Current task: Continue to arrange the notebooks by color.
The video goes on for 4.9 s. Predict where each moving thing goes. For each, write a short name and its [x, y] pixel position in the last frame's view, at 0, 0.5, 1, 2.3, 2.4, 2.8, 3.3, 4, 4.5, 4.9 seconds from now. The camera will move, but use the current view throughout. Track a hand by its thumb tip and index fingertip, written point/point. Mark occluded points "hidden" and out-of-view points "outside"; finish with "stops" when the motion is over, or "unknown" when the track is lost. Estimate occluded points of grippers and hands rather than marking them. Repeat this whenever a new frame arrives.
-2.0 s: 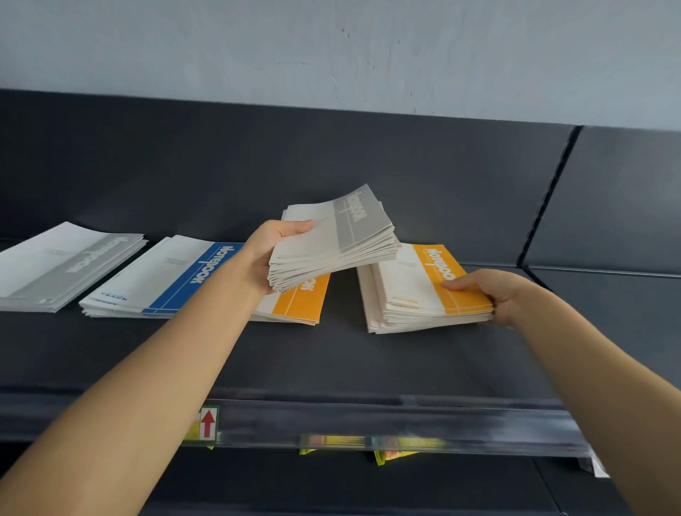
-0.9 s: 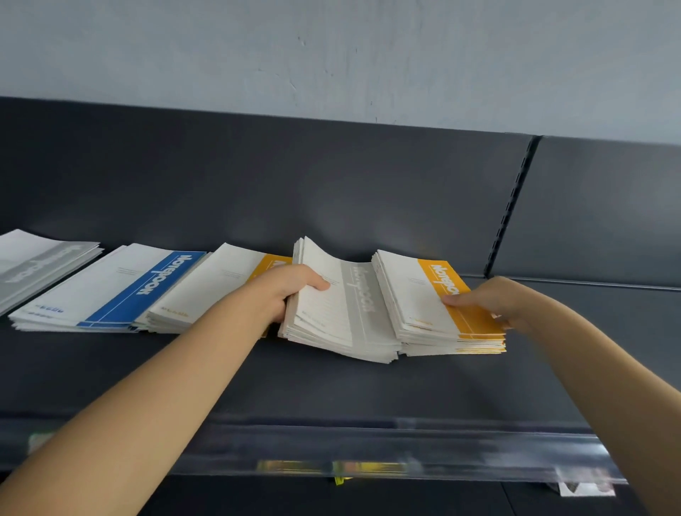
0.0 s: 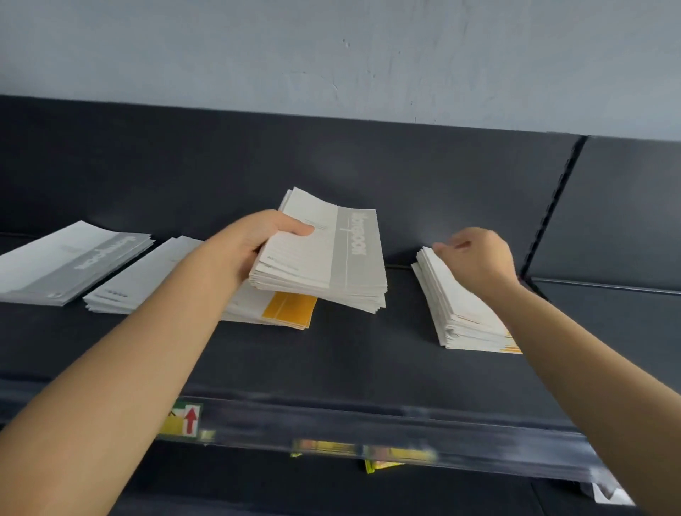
stack of grey notebooks: [322, 251] [205, 256] [207, 266] [213, 267] [210, 268] [160, 253] [20, 237] [50, 238] [136, 271] [109, 211]
stack of orange notebooks: [271, 306] [239, 282] [259, 283] [364, 297] [378, 290] [409, 295] stops
stack of blue notebooks: [144, 277] [144, 277] [144, 277] [144, 277] [144, 277] [144, 277] [145, 275] [210, 274] [260, 287] [275, 287]
left hand: [312, 235]/[316, 240] [198, 243]/[207, 249] [204, 254]/[212, 258] [210, 256]/[217, 256] [207, 257]/[214, 258] [155, 239]/[166, 246] [16, 223]/[40, 233] [54, 230]/[70, 235] [138, 260]/[150, 260] [107, 222]/[126, 202]
right hand: [439, 243]/[454, 259] [299, 271]/[316, 286] [285, 280]/[300, 278] [300, 264]/[327, 250] [293, 280]/[310, 261] [273, 273]/[285, 262] [179, 263]/[223, 270] [223, 272]/[244, 269] [265, 266]/[281, 255] [124, 220]/[153, 207]

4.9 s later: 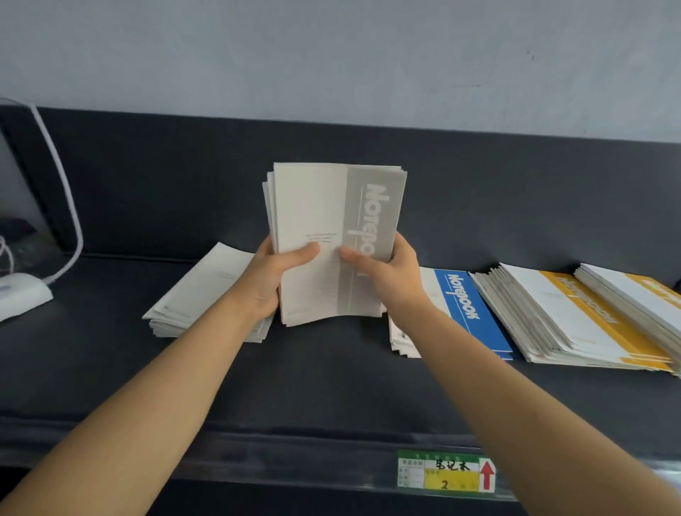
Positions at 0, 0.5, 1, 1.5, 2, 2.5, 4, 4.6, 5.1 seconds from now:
stack of grey notebooks: [335, 243] [330, 252] [328, 285] [327, 303] stops
stack of grey notebooks: [205, 293] [205, 293] [205, 293] [205, 293] [219, 293] [217, 226] [212, 239] [240, 295] [228, 296]
left hand: [324, 254]/[317, 228] [327, 246]/[309, 223] [322, 254]/[307, 257] [306, 270]/[305, 245] [219, 280]/[200, 281] [209, 240]/[215, 222] [215, 224]/[205, 205] [245, 270]/[229, 267] [318, 273]/[290, 280]
right hand: [342, 250]/[357, 234] [331, 253]/[363, 233] [339, 273]/[363, 261] [341, 285]/[353, 268] [258, 292]/[273, 298] [239, 250]/[281, 230] [240, 240]/[260, 211] [301, 264]/[336, 279] [305, 269]/[341, 276]

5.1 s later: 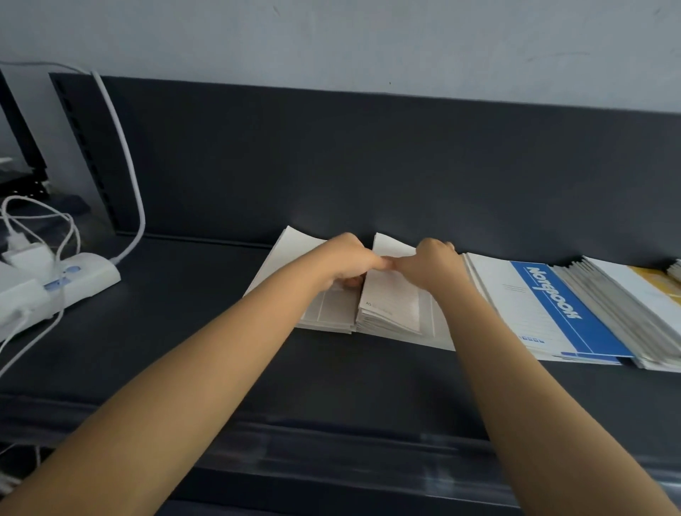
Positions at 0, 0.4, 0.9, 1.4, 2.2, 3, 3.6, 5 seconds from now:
stack of blue notebooks: [541, 309] [541, 309] [541, 309] [541, 309] [541, 309] [541, 317] [554, 274] [560, 284]
thin bunch of grey notebooks: [404, 285] [392, 276] [300, 275] [310, 272] hidden hidden hidden hidden
left hand: [400, 263]/[370, 269] [375, 265]/[376, 263] [278, 269]/[278, 265] [295, 266]/[272, 246] [421, 267]/[416, 248] [536, 288]/[490, 266] [531, 265]/[508, 244] [533, 256]/[488, 239]
right hand: [379, 257]/[415, 265] [394, 246]/[414, 256] [352, 277]/[373, 251] [370, 270]/[371, 261] [505, 278]/[506, 274] [516, 306]/[538, 291] [527, 270]/[573, 247] [551, 268]/[572, 258]

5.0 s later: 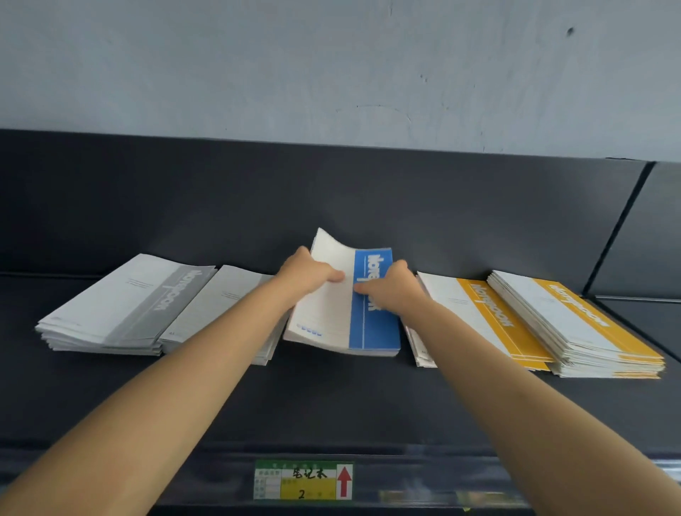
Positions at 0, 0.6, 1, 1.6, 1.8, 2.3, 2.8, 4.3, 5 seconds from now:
stack of orange notebooks: [572, 321] [572, 321] [572, 321] [572, 321] [572, 321] [572, 321] [572, 321] [559, 323] [616, 316]
stack of orange notebooks: [481, 319] [481, 319] [462, 323] [464, 321] [466, 314] [482, 266] [499, 275] [606, 337] [606, 337]
stack of blue notebooks: [346, 296] [342, 324] stops
left hand: [343, 273]/[316, 260] [382, 294]/[375, 289] [459, 300]/[420, 292] [475, 304]/[422, 296] [457, 299]/[413, 283] [447, 289]/[441, 266] [479, 259]/[437, 236] [493, 283]/[482, 280] [599, 293]/[570, 287]
right hand: [356, 283]/[385, 274] [437, 295]/[452, 299] [450, 308]/[479, 308] [459, 313]/[475, 300] [458, 305]/[478, 297] [471, 274]/[484, 254] [477, 265]/[493, 248] [567, 304]/[587, 309] [591, 278]/[575, 300]

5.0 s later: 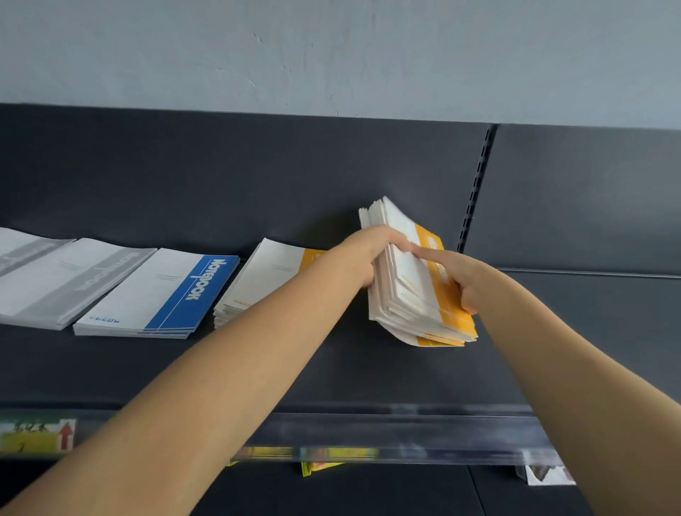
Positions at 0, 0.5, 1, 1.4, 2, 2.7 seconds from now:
stack of orange notebooks: [417, 279] [432, 241] [419, 276] [408, 296] [386, 306] [386, 306]
thin bunch of orange notebooks: hidden hidden hidden hidden [417, 287] [296, 281]
left hand: [411, 256]/[398, 253] [405, 258]/[395, 222] [403, 268]/[373, 247] [389, 285]/[372, 272] [385, 263]/[368, 251] [275, 269]/[262, 259]
right hand: [399, 241]/[424, 269] [436, 211]/[461, 211] [414, 238]/[444, 263] [403, 270]/[432, 281] [408, 263]/[432, 276] [314, 271]/[323, 274]

